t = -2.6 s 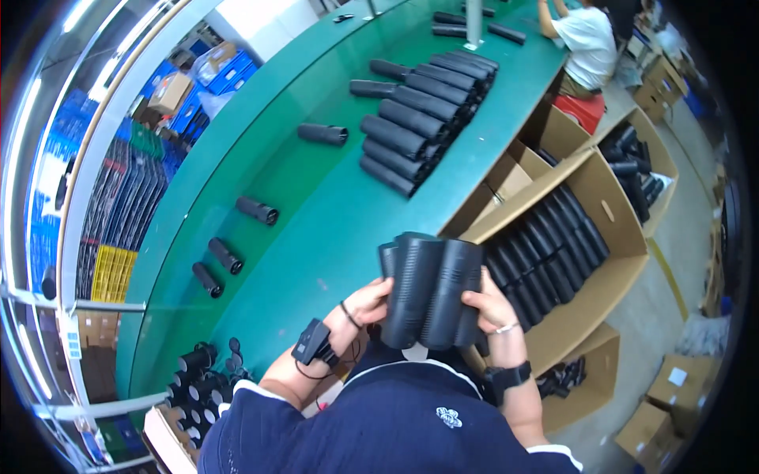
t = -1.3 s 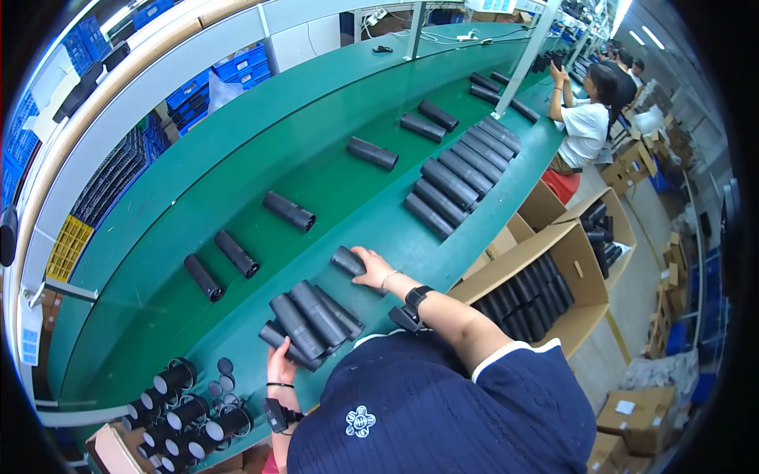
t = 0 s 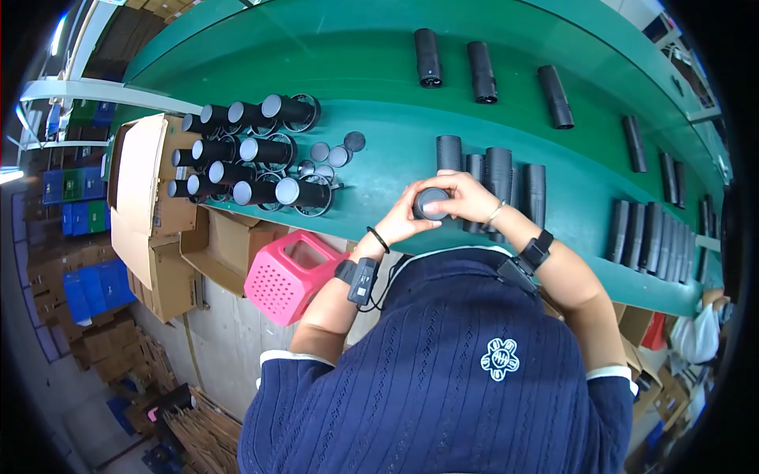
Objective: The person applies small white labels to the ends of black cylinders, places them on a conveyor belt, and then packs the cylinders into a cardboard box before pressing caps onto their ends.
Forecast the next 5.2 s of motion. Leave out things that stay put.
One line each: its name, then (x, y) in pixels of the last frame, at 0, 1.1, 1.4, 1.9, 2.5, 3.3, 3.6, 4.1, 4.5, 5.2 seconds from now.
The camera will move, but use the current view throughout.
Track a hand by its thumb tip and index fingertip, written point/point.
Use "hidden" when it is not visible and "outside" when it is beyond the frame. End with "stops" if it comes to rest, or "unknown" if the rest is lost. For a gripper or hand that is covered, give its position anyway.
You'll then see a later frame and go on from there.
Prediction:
black cylinder: (432, 204) (418, 185) (379, 143) (373, 46) (416, 55) stops
black cylinder: (448, 160) (448, 160) (448, 160) (448, 160) (430, 175) (428, 189) (399, 142) (343, 48) (352, 59) (352, 59)
black cylinder: hidden hidden hidden (493, 188) (493, 188) (493, 188) (493, 188) (493, 188) (493, 188) (454, 184)
left hand: (438, 224)/(431, 181) (424, 202)/(414, 171) (401, 156)/(386, 138) (391, 71)/(359, 57) (440, 196)/(432, 154) (445, 222)/(428, 177) (416, 153)/(403, 141) (356, 69)/(328, 56) (469, 192)/(505, 174) (464, 211)/(457, 165)
right hand: (428, 205)/(422, 190) (422, 189)/(420, 171) (456, 163)/(447, 154) (544, 237)/(541, 228) (496, 189)/(486, 179) (442, 184)/(435, 179) (497, 128)/(480, 133) (573, 239)/(566, 235) (565, 225)/(558, 222) (464, 183)/(454, 157)

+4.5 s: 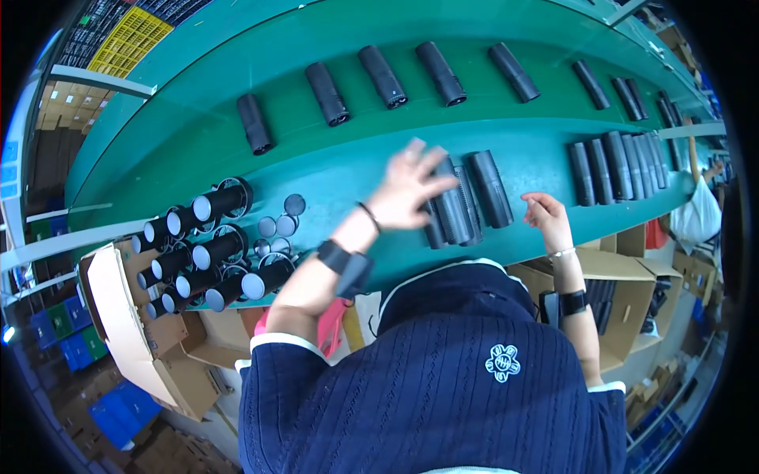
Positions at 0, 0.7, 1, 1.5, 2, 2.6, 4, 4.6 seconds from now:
black cylinder: (451, 204) (407, 220) (409, 221) (425, 203) (427, 189) (349, 164) (254, 129) (254, 129)
black cylinder: (432, 219) (432, 219) (432, 219) (363, 263) (372, 203) (330, 238) (396, 232) (538, 85)
left hand: (425, 212)/(454, 181) (428, 245)/(403, 199) (417, 227)/(396, 197) (363, 251)/(323, 246) (387, 212)/(347, 179) (355, 247)/(322, 219) (351, 199)/(357, 192) (448, 196)/(418, 176)
right hand: (532, 201)/(524, 200) (416, 220)/(397, 196) (409, 222)/(390, 201) (431, 237)/(406, 196) (429, 215)/(409, 177) (360, 177)/(343, 146) (426, 262)/(406, 208) (530, 111)/(544, 87)

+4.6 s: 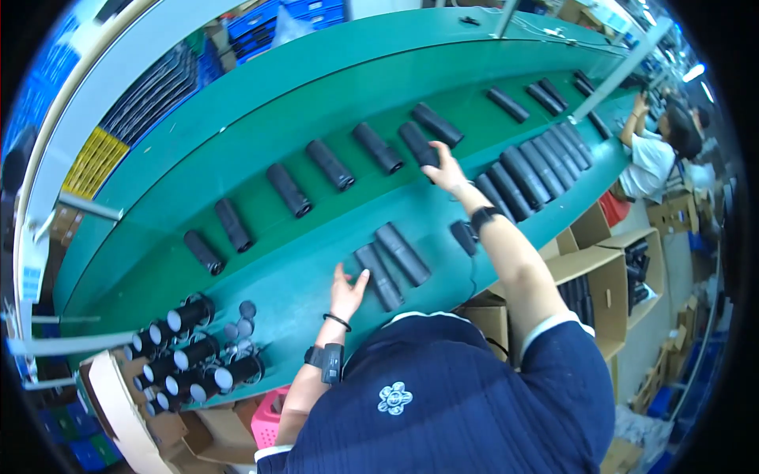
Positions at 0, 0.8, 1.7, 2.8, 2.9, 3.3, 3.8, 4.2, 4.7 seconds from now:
black cylinder: (419, 146) (449, 122) stops
black cylinder: (378, 277) (361, 275) (330, 269) (266, 201) stops
black cylinder: (402, 254) (402, 254) (402, 254) (368, 249) (352, 262) (356, 273) (168, 257) (174, 268) (174, 268)
left hand: (368, 273)/(341, 263) (374, 287)/(350, 258) (329, 269)/(319, 259) (277, 242)/(259, 221) (340, 279)/(325, 238) (352, 295)/(341, 250) (195, 255)/(176, 264) (221, 230)/(204, 229) (238, 239)/(213, 233)
right hand: (424, 170)/(431, 142) (375, 245)/(365, 246) (381, 277)/(373, 247) (398, 245)/(391, 240) (379, 247)/(371, 246) (372, 230)/(374, 249) (438, 282)/(436, 275) (436, 289)/(441, 273) (438, 289)/(442, 273)

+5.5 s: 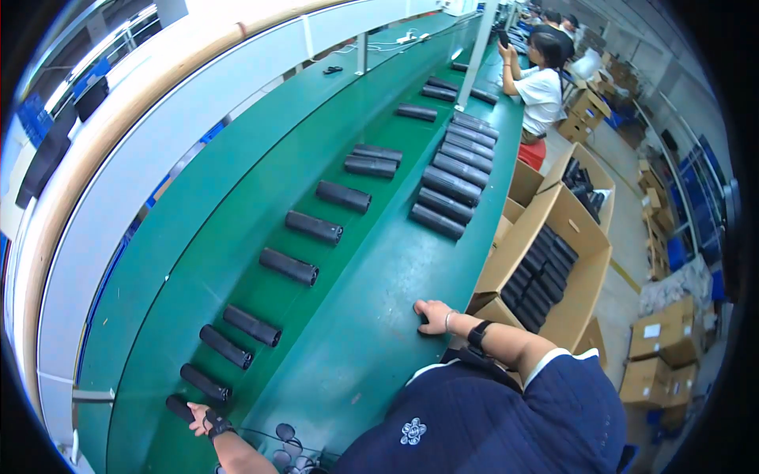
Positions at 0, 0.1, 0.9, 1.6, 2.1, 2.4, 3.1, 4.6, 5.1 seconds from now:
black cylinder: (184, 410) (184, 406) (217, 398) stops
bunch of black cylinders: hidden hidden (481, 315) (481, 315) (485, 315) (493, 317) (501, 311) (561, 294) (457, 334)
left hand: (190, 398)/(194, 407) (191, 395)/(189, 405) (492, 302)/(492, 303) (475, 314)/(464, 326) (464, 324)/(453, 340) (466, 325)/(453, 339) (489, 300)/(469, 308) (569, 277)/(552, 272) (445, 332)/(432, 320)
right hand: (423, 329)/(420, 311) (421, 329)/(418, 311) (585, 328)/(580, 308) (527, 306)/(524, 298) (509, 284)/(512, 273) (514, 287)/(518, 275) (511, 296)/(508, 281) (583, 283)/(563, 288) (474, 311)/(459, 321)

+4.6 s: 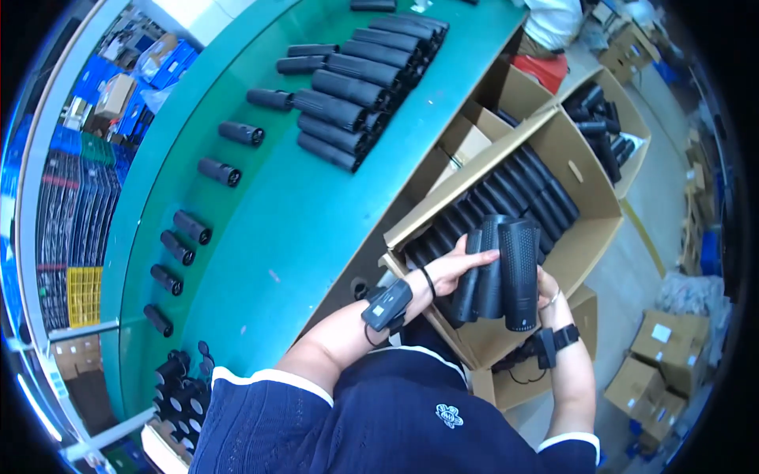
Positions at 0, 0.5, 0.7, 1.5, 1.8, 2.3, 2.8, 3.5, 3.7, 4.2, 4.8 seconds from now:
bunch of black cylinders: (498, 270) (309, 293) (257, 294) (257, 283) (257, 285) (250, 296) (231, 290) stops
black cylinder: hidden hidden hidden hidden hidden hidden (199, 331) (199, 333) (198, 337) (193, 335) (214, 336)
left hand: (496, 254)/(487, 233) (281, 290)/(289, 270) (234, 294)/(248, 282) (239, 302)/(239, 292) (237, 310)/(233, 301) (231, 317)/(232, 311) (235, 325)/(216, 309) (243, 320)/(222, 308) (240, 324)/(221, 311) (230, 319)/(215, 310) (252, 327)/(226, 321)
right hand: (535, 266)/(506, 261) (318, 273)/(314, 277) (253, 276)/(258, 281) (264, 260)/(263, 248) (275, 259)/(273, 227) (272, 266)/(264, 232) (229, 282)/(231, 282) (207, 314)/(214, 314) (216, 323)/(212, 320) (210, 318)/(208, 316) (222, 321)/(224, 324)

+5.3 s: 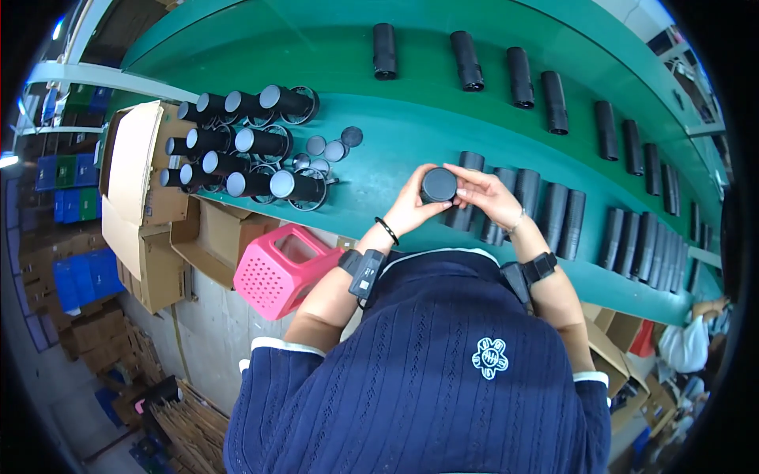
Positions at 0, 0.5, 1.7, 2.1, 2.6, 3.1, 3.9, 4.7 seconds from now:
black cylinder: (438, 185) (422, 170) (345, 43) (339, 53) stops
black cylinder: (465, 191) (465, 191) (465, 191) (471, 160) (447, 181) (379, 78) (357, 58) (357, 58)
black cylinder: (572, 224) (576, 222) (560, 219) (545, 212) (545, 212) (545, 212) (550, 204) (474, 198)
left hand: (449, 205)/(438, 165) (433, 194)/(423, 159) (356, 62)/(341, 44) (478, 190)/(482, 144) (446, 196)/(449, 153) (397, 86)/(376, 68) (444, 110)/(440, 98) (470, 214)/(485, 174)
right hand: (465, 189)/(452, 168) (569, 220)/(589, 210) (552, 240)/(571, 228) (488, 195)/(498, 154) (450, 157)/(442, 153) (506, 179)/(497, 178) (540, 218)/(562, 204) (487, 166)/(479, 174)

